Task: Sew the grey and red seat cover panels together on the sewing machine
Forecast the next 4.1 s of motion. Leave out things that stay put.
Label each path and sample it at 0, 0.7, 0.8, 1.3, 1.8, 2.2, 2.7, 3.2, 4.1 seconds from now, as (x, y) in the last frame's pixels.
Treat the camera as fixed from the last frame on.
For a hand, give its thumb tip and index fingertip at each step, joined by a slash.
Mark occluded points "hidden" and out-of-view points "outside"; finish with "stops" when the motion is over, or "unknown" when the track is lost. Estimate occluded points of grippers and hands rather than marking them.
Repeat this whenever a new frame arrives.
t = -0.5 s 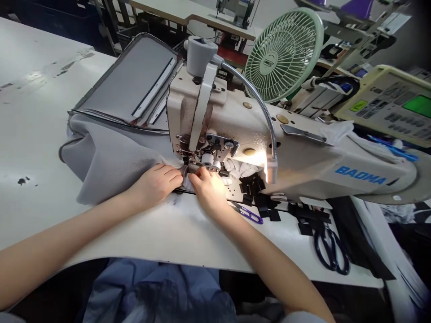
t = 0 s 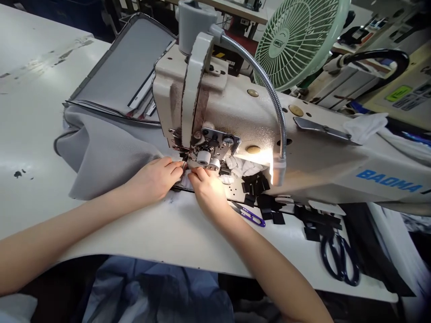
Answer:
grey seat cover with red trim: (116, 127) (115, 126) (115, 127) (114, 126) (115, 126) (114, 126) (115, 126) (114, 126) (118, 116)
small white fabric label: (187, 179) (180, 181) (179, 180) (178, 181) (182, 182) (183, 181) (184, 174) (180, 175) (182, 169)
left hand: (169, 176)/(179, 173) (171, 165)/(170, 163) (172, 162)/(170, 161) (170, 171)/(177, 169) (169, 171)/(174, 168) (168, 176)/(180, 174) (169, 176)/(174, 180) (167, 175)/(180, 171) (172, 170)/(180, 167)
right hand: (193, 179)/(189, 180) (179, 185)/(186, 171) (177, 186)/(184, 168) (179, 185)/(183, 170) (181, 185)/(187, 170) (183, 183)/(188, 169) (187, 178)/(182, 174) (184, 177)/(181, 172) (189, 175)/(185, 165)

